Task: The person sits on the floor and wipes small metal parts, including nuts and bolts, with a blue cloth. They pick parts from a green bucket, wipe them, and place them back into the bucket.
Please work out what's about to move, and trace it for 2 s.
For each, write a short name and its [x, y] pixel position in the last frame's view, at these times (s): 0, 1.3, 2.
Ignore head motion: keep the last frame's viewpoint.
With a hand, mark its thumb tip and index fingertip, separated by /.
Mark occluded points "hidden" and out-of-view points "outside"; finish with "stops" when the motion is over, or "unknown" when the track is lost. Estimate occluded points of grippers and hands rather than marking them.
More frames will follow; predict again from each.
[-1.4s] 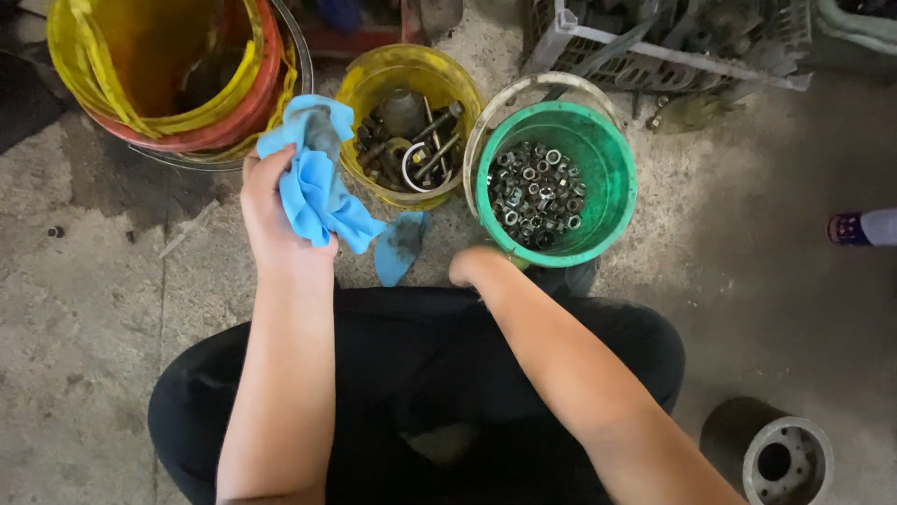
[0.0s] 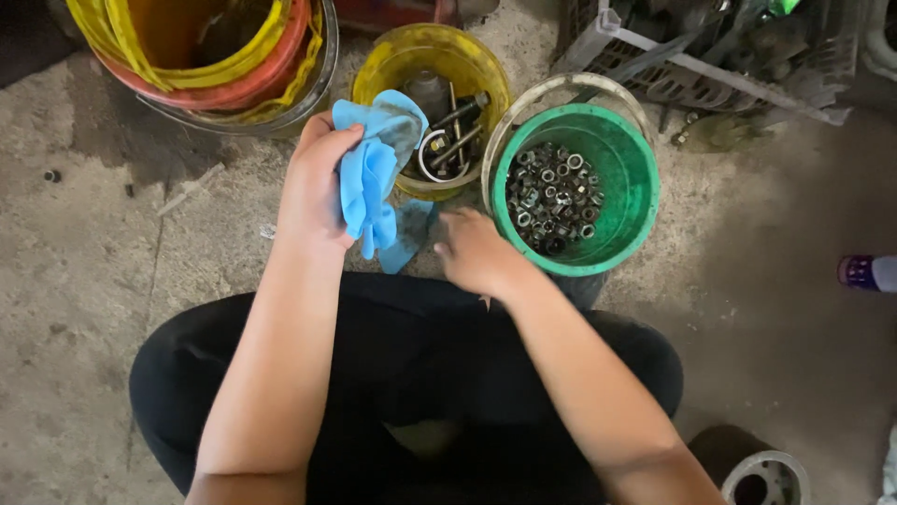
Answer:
blue cloth: [376, 161] [364, 163] [405, 239]
green bucket of nuts: [576, 189] [596, 166] [587, 177]
left hand: [351, 125]/[358, 117] [336, 124]/[343, 114] [494, 254]/[492, 249]
right hand: [439, 247]/[444, 213] [474, 243]/[481, 222] [471, 235]/[468, 228]

